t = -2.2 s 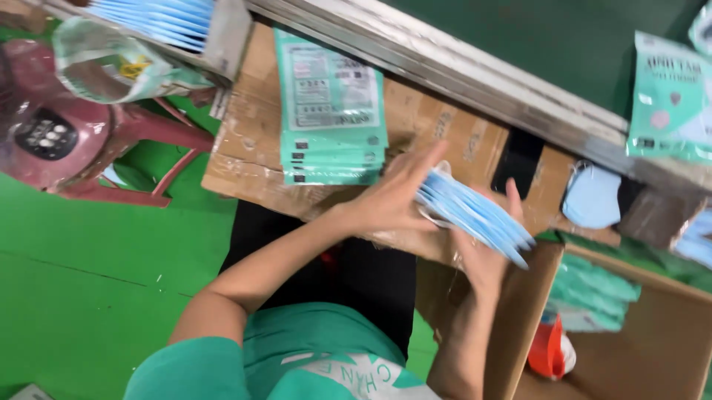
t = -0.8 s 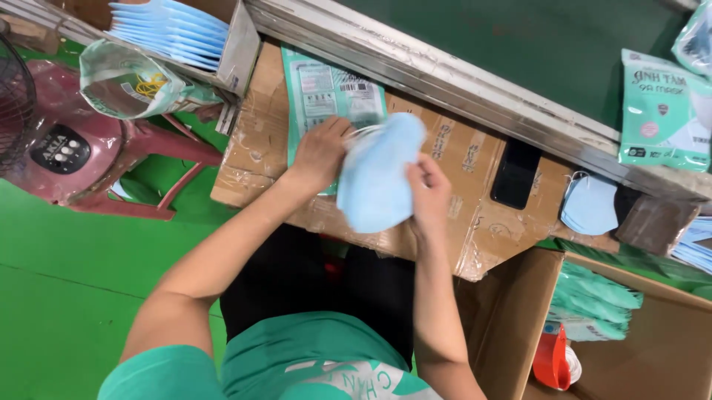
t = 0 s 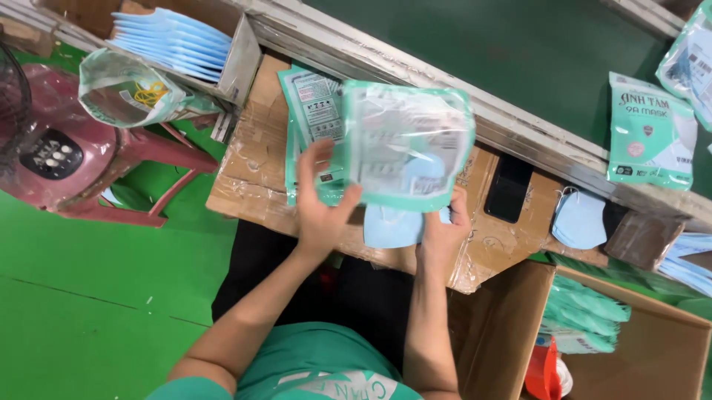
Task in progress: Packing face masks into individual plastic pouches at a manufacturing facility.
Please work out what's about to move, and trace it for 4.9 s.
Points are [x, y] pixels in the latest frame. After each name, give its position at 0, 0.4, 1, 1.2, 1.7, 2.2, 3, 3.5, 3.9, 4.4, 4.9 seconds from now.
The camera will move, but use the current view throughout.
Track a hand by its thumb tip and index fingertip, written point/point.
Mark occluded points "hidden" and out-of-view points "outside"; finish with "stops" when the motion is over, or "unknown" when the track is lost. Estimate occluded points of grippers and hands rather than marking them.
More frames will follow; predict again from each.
stack of blue face masks: [403, 209] [407, 186] [411, 195] [408, 211] [402, 249] [394, 243] hidden hidden hidden hidden hidden
green plastic mask pouch: [406, 144] [375, 128] [421, 189] [432, 225] [411, 248] [396, 243] [575, 78] stops
stack of blue face masks: hidden hidden hidden outside outside outside outside [464, 207] [452, 204] [457, 196] [375, 143]
green plastic mask pouch: [317, 117] [317, 117] [317, 117] [317, 117] [317, 117] [317, 117] [317, 117] [317, 117] [317, 117] [317, 117] [310, 96]
left hand: [355, 186]/[334, 158] [386, 193]/[375, 171] [415, 244]/[431, 223] [416, 229]/[418, 211] [381, 215]/[378, 207] [395, 232]/[392, 222] outside [429, 230]/[431, 142] [426, 235]/[432, 173] [408, 193]/[414, 159] [345, 127]/[351, 116]
right hand: [422, 193]/[429, 192] [420, 202]/[422, 189] [430, 222]/[448, 205] [424, 232]/[434, 220] [470, 212]/[469, 208] [431, 216]/[432, 211] [484, 160]/[505, 138] [448, 219]/[480, 185] [423, 225]/[478, 187] [466, 204]/[470, 192] [407, 137]/[404, 122]

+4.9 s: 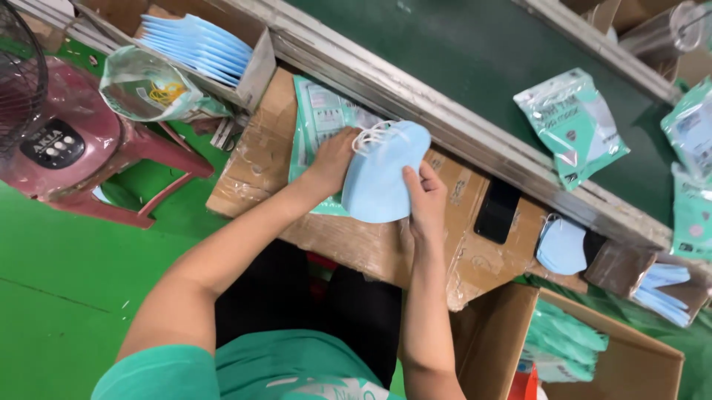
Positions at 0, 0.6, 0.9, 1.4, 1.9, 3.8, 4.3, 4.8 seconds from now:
stack of blue face masks: [384, 172] [377, 220] [411, 217] [401, 202] [408, 199] hidden hidden hidden
green plastic mask pouch: [330, 124] [356, 150] [429, 156] [375, 151] [411, 207] [572, 117] stops
stack of blue face masks: hidden hidden hidden hidden hidden hidden [470, 268] [445, 239]
left hand: [353, 156]/[360, 147] [371, 184]/[369, 182] [391, 214]/[381, 190] [379, 213]/[377, 203] [419, 254]/[430, 224] unknown
right hand: [410, 171]/[407, 157] [391, 215]/[399, 209] [427, 213]/[433, 204] [398, 241]/[396, 229] [430, 243]/[449, 229] [480, 198]/[499, 179] [460, 258]/[480, 237] [425, 273]/[469, 243]

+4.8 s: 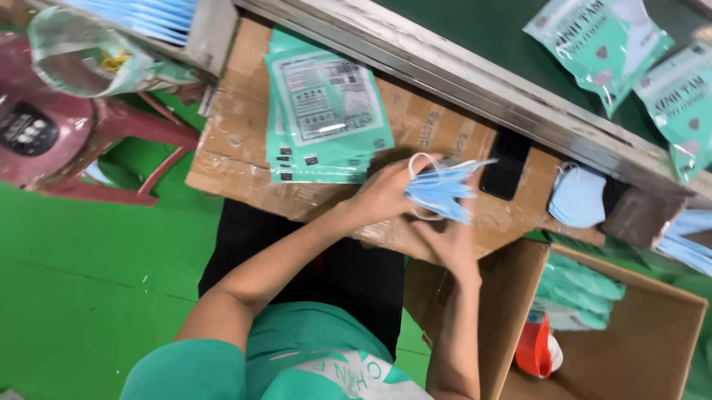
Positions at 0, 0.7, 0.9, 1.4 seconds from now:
stack of blue face masks: [443, 189] [444, 200] [433, 208] [435, 198]
left hand: [433, 207]/[439, 159] [418, 227]/[420, 153] [412, 224]/[414, 159] [416, 206]/[415, 163]
right hand: [426, 223]/[472, 187] [431, 210]/[499, 176] [420, 214]/[484, 178] [428, 210]/[438, 191]

